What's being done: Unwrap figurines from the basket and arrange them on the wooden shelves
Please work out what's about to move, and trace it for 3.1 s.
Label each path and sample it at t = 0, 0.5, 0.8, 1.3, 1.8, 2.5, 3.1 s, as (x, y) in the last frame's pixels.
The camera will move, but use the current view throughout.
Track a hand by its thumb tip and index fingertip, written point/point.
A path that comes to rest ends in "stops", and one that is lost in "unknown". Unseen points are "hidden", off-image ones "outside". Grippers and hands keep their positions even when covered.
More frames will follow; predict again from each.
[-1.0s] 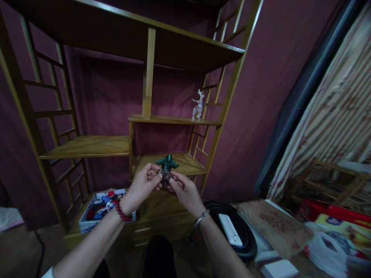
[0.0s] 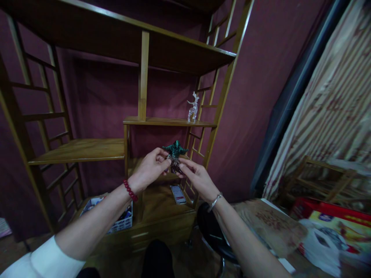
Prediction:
green-caped figurine: (175, 154) (179, 146) (181, 140) (182, 130) (183, 118) (183, 106) (179, 105)
left hand: (173, 160)/(170, 157) (176, 152)/(174, 148) (178, 147)/(176, 143) (177, 135)/(174, 132) (178, 124)/(175, 121) (180, 113)/(176, 110) (173, 111)/(174, 107)
right hand: (180, 165)/(176, 159) (183, 155)/(181, 151) (184, 150)/(182, 146) (185, 139)/(183, 135) (186, 128)/(184, 126) (186, 116)/(186, 114) (180, 114)/(180, 114)

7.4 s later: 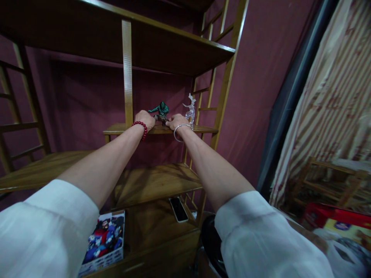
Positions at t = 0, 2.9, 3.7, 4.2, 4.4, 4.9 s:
right hand: (166, 124)/(170, 123) (167, 124)/(170, 123) (175, 126)/(172, 123) (175, 125)/(171, 124) (176, 127)/(171, 125) (173, 139)/(167, 136)

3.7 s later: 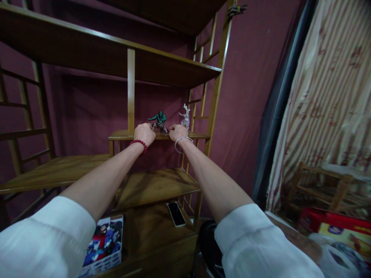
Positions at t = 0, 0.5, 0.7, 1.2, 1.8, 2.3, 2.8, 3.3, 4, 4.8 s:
left hand: (151, 131)/(153, 131) (149, 137)/(156, 137) (149, 140)/(156, 140) (147, 152)/(155, 152) (141, 182)/(150, 181) (126, 212)/(135, 210) (108, 242)/(118, 244) (100, 259)/(109, 258) (87, 277)/(96, 265) (89, 263)/(92, 260)
right hand: (171, 132)/(169, 130) (172, 132)/(168, 130) (172, 133)/(168, 131) (170, 144)/(164, 141) (150, 175)/(144, 173) (135, 208)/(127, 207) (116, 238)/(109, 237) (107, 253)/(101, 254) (103, 260)/(96, 260) (101, 249)/(99, 250)

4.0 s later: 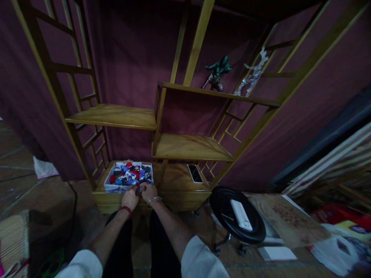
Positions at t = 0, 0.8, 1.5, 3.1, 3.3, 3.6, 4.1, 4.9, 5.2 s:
left hand: (135, 193)/(139, 189) (136, 187)/(136, 185) (136, 186)/(136, 186) (132, 180)/(132, 180) (130, 181)/(130, 178) (130, 181)/(130, 177) (129, 181)/(129, 177) (129, 178)/(132, 173) (130, 179)/(132, 176)
right hand: (144, 187)/(139, 186) (141, 181)/(139, 181) stops

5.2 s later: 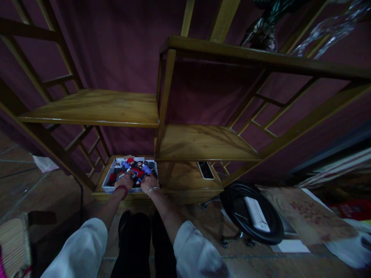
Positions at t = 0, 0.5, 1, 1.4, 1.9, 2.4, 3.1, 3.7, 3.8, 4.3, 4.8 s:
left hand: (131, 180)/(134, 175) (134, 179)/(134, 177) (133, 178)/(133, 177) (133, 178)/(134, 176) (136, 178)/(139, 173) (138, 178)/(140, 173) (135, 178)/(140, 174) (136, 178)/(140, 175) (136, 178)/(139, 175) (138, 175)/(141, 172) (142, 179)/(143, 176)

